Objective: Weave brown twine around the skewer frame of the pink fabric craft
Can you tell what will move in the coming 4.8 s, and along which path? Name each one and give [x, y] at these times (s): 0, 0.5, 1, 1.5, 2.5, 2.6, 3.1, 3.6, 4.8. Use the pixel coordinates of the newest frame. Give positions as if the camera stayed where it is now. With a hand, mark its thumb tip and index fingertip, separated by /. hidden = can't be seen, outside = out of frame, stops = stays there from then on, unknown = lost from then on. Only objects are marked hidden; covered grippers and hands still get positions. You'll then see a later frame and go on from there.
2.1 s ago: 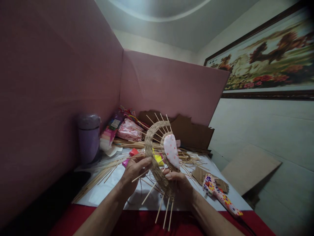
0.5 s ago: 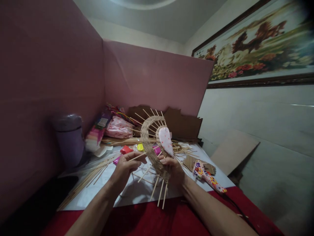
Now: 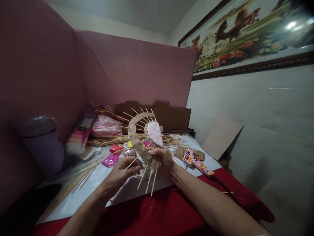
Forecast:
skewer craft with woven twine and pink fabric: [145, 139] [146, 141] [142, 147] stops
left hand: [143, 167]/[142, 171] [145, 161]/[143, 169] [144, 162]/[145, 164] [145, 162]/[146, 163] [145, 164]/[143, 167] [145, 164]/[142, 168] [144, 165]/[142, 168] [144, 165]/[140, 169] [143, 162]/[143, 161]
right hand: [151, 153]/[147, 150] [150, 152]/[146, 149] [145, 158]/[141, 155] [149, 148]/[147, 154] [146, 165]/[147, 167] [146, 164]/[147, 167] [147, 165]/[149, 167] [147, 167]/[148, 168] [198, 166]/[194, 160]

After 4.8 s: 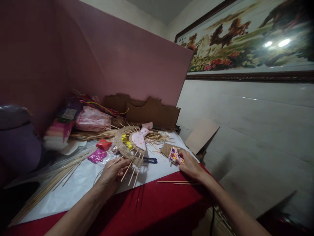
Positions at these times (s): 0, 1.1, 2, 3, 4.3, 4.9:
floral hot glue gun: [178, 157] [168, 158] [150, 162] stops
right hand: [181, 162]/[178, 156] [166, 163]/[164, 168] [148, 171]/[150, 174] [149, 170]/[155, 178] stops

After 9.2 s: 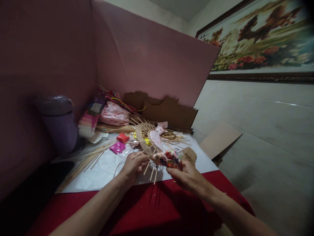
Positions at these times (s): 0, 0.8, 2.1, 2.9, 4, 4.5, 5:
floral hot glue gun: [168, 160] [171, 160] [189, 156] [195, 158] stops
left hand: [152, 158]/[154, 156] [153, 158]/[154, 156] [152, 156]/[150, 157] [150, 155]/[151, 154] [153, 149]/[155, 147] [153, 154]/[155, 149] [152, 157]/[155, 149]
right hand: [167, 169]/[175, 175] [168, 167]/[175, 175] [191, 159]/[191, 155] [158, 147]/[155, 153] [152, 152]/[151, 148] stops

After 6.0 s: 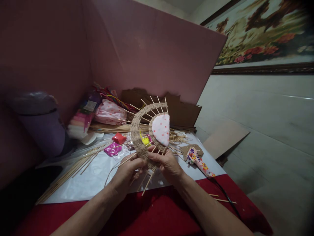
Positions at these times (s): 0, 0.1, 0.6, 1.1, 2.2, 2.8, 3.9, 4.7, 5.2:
left hand: [149, 162]/[152, 148] [149, 160]/[152, 149] [149, 163]/[153, 148] [149, 157]/[153, 149] [147, 151]/[152, 147] [150, 156]/[152, 152] [145, 158]/[150, 152] [144, 158]/[148, 154] [146, 159]/[150, 150]
right hand: [149, 154]/[149, 149] [150, 154]/[149, 149] [149, 154]/[149, 150] [150, 153]/[149, 149] [152, 151]/[150, 148] [152, 152]/[150, 148] [148, 159]/[147, 149] stops

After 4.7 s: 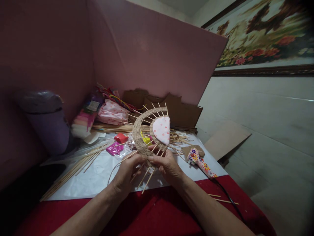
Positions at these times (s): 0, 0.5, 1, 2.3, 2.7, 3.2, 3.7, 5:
skewer craft with woven twine and pink fabric: [151, 135] [151, 133] [154, 133] [161, 128] [159, 132] [155, 135] [155, 136] [154, 137]
left hand: [147, 157]/[150, 153] [149, 158]/[152, 149] [150, 157]/[154, 147] [134, 145]/[143, 146] [151, 160]/[151, 155] [152, 155]/[149, 157] [152, 155]/[150, 156] [153, 157]/[152, 154]
right hand: [150, 158]/[149, 148] [149, 159]/[149, 149] [152, 157]/[152, 147] [161, 150]/[161, 141] [161, 151]/[160, 142] [157, 155]/[155, 144] [156, 156]/[154, 146] [155, 155]/[153, 146]

